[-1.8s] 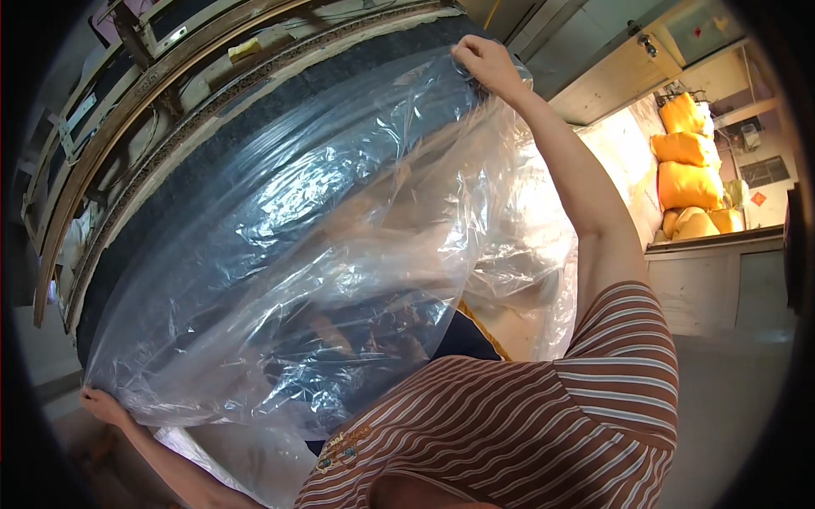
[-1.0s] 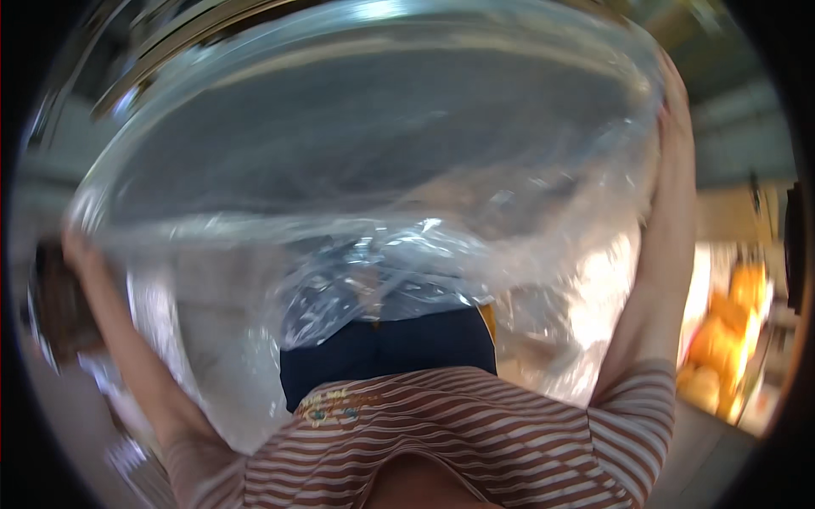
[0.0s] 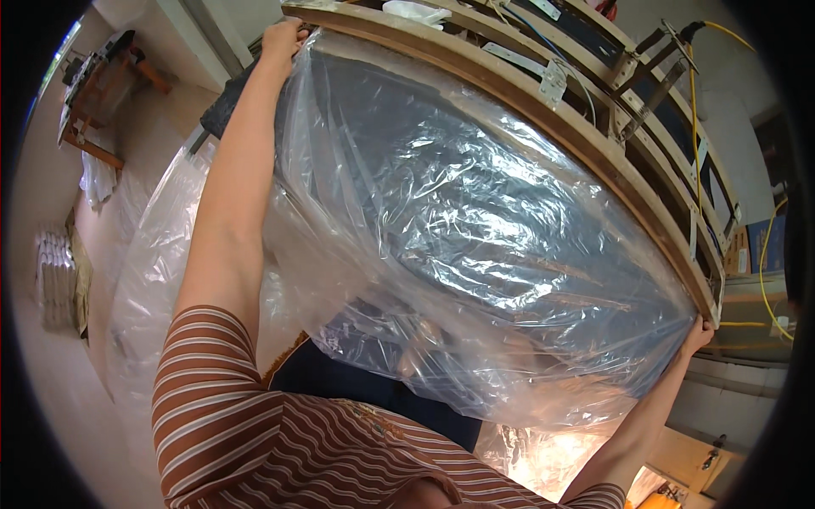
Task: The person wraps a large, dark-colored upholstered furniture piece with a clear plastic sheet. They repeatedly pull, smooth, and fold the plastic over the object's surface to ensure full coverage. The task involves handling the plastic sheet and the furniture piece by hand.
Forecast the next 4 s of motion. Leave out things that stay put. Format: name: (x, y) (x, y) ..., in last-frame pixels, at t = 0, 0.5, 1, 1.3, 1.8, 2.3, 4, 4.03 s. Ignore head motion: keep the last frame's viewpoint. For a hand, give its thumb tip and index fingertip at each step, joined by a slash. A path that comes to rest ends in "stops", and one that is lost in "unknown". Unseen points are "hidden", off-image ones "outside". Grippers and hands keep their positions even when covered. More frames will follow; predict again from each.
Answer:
large clear plastic sheet: (465, 242) (510, 279) (540, 360) (553, 399) (548, 414) (549, 356) (423, 369) (439, 383)
left hand: (303, 20)/(304, 25) (315, 31)/(317, 28) (492, 80)/(493, 57) (651, 360)/(650, 350) (260, 54)/(253, 53) (213, 93)/(211, 101) (315, 42)/(312, 40) (314, 42)/(312, 39)
right hand: (702, 313)/(703, 320) (701, 339)/(706, 339) (653, 382)/(651, 389) (633, 420)/(639, 424) (634, 477)/(633, 480) (678, 381)/(683, 375) unknown

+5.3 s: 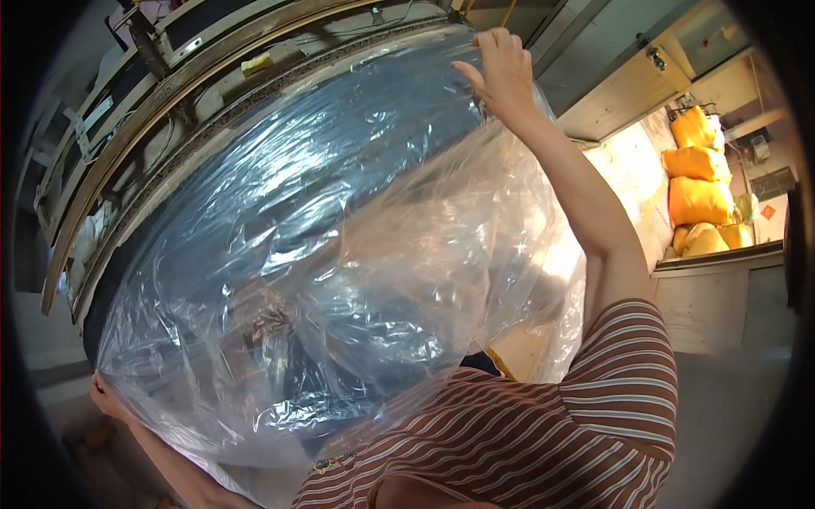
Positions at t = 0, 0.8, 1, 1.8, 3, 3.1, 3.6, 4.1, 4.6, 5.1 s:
large clear plastic sheet: (337, 248) (339, 272) (347, 271) (299, 241) (338, 235) (347, 241) (397, 270) (402, 232) (371, 238) (288, 295)
left hand: (98, 370)/(97, 372) (120, 471)/(117, 467) (126, 466)/(123, 462) (72, 315)/(73, 314) (51, 325)/(44, 320) (106, 212)/(99, 198) (218, 194)/(218, 194) (107, 384)/(111, 384) (113, 392)/(120, 393) (97, 326)/(98, 326)
right hand: (464, 63)/(477, 46) (414, 61)/(422, 59) (418, 50)/(417, 47) (445, 18)/(449, 20) (440, 75)/(454, 86) (451, 85)/(461, 95) (601, 238)/(605, 237) (576, 10)/(579, 8) (477, 51)/(476, 40) (408, 25)/(411, 15)

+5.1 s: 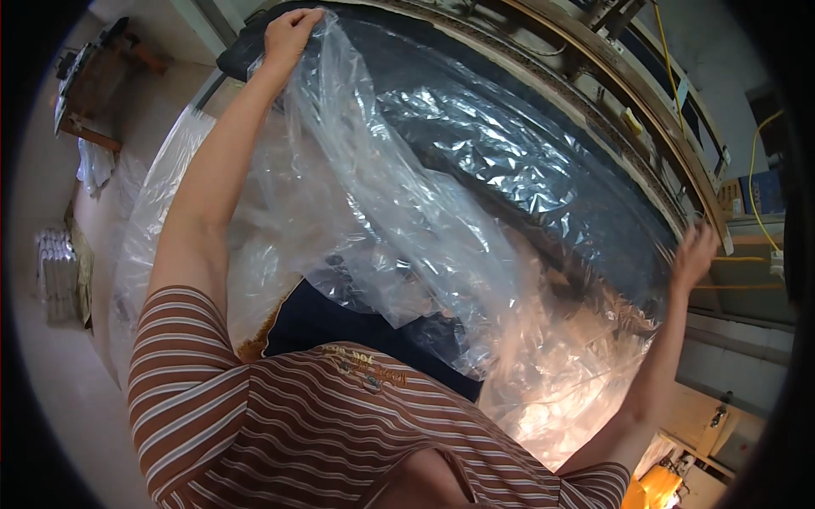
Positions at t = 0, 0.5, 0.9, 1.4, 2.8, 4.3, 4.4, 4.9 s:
large clear plastic sheet: (446, 216) (428, 207) (525, 262) (505, 239) (492, 210) (502, 237) (495, 238) (564, 305)
left hand: (322, 12)/(316, 13) (318, 4)/(315, 4) (318, 5)/(318, 3) (301, 22)/(299, 21) outside (143, 26)/(150, 20) (141, 56)/(147, 49) (590, 174)/(598, 166)
right hand: (692, 231)/(698, 229) (450, 246)/(453, 241) (708, 430)/(731, 391) (655, 274)/(663, 268) (678, 223)/(678, 224) (640, 227)/(635, 220) (636, 235)/(634, 224) (635, 285)/(647, 261)

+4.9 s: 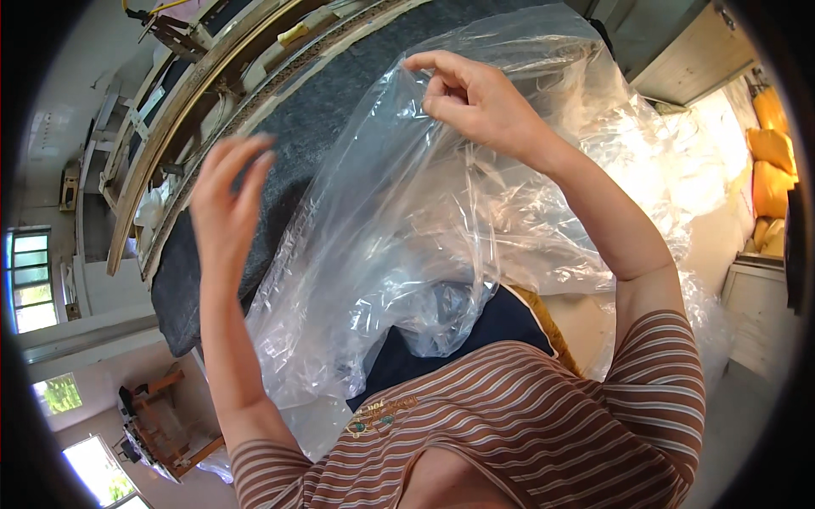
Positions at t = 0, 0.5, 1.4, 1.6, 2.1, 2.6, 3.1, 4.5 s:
large clear plastic sheet: (414, 216) (435, 182) (455, 185) (433, 164) (397, 187) (385, 236) (319, 298) (388, 230)
left hand: (264, 165)/(264, 147) (366, 69)/(366, 61) (149, 316)/(148, 319) (158, 323)/(158, 325) (159, 328)/(152, 330) (153, 302)/(151, 305) (146, 299)/(146, 299) (153, 320)/(153, 321)
right hand: (433, 102)/(413, 71) (450, 52)/(429, 40) outside outside outside (406, 212)/(421, 229) (371, 287)/(372, 283) (557, 47)/(555, 16)

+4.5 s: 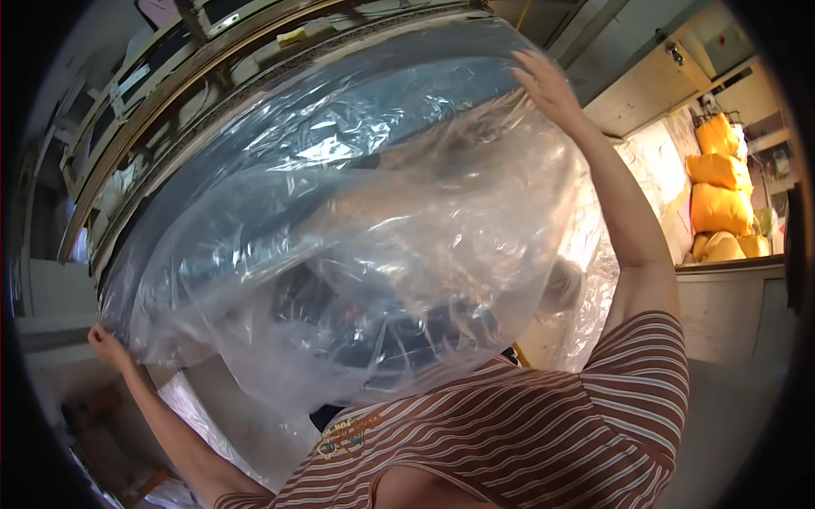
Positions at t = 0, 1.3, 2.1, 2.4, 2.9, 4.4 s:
large clear plastic sheet: (357, 229) (342, 231) (307, 234) (284, 232) (286, 228) (370, 245)
left hand: (96, 325)/(96, 326) (98, 382)/(95, 370) (88, 312)/(89, 310) (94, 266)/(96, 264) (90, 261)/(95, 262) (224, 165)/(217, 156)
right hand: (515, 78)/(517, 53) (428, 39)/(431, 37) outside (467, 3)/(472, 5) (478, 1)/(490, 3) (504, 200)/(500, 204)

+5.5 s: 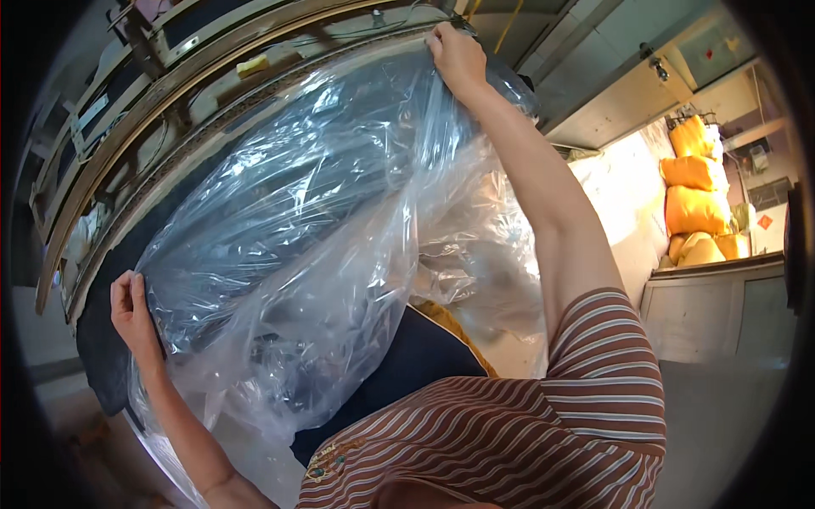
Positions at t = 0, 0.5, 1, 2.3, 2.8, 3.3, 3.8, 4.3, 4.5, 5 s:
large clear plastic sheet: (318, 235) (308, 301) (323, 309) (240, 272) (240, 271) (242, 299) (298, 361) (311, 387) (311, 406) (192, 441)
left hand: (134, 281)/(136, 278) (161, 450)/(160, 450) (248, 458)/(243, 454) (78, 272)/(81, 280) (74, 291)/(76, 297) (79, 371)/(73, 367) (321, 232)/(316, 216) (314, 289)/(313, 264) (296, 311)/(296, 297) unknown
right hand: (430, 44)/(438, 42) (363, 85)/(377, 83) (323, 107)/(331, 97) (339, 49)/(357, 42) (348, 36)/(366, 41) (317, 144)/(308, 142) (363, 243)/(338, 237) (366, 288)/(333, 282) (352, 336)/(310, 313) (488, 146)/(480, 152)

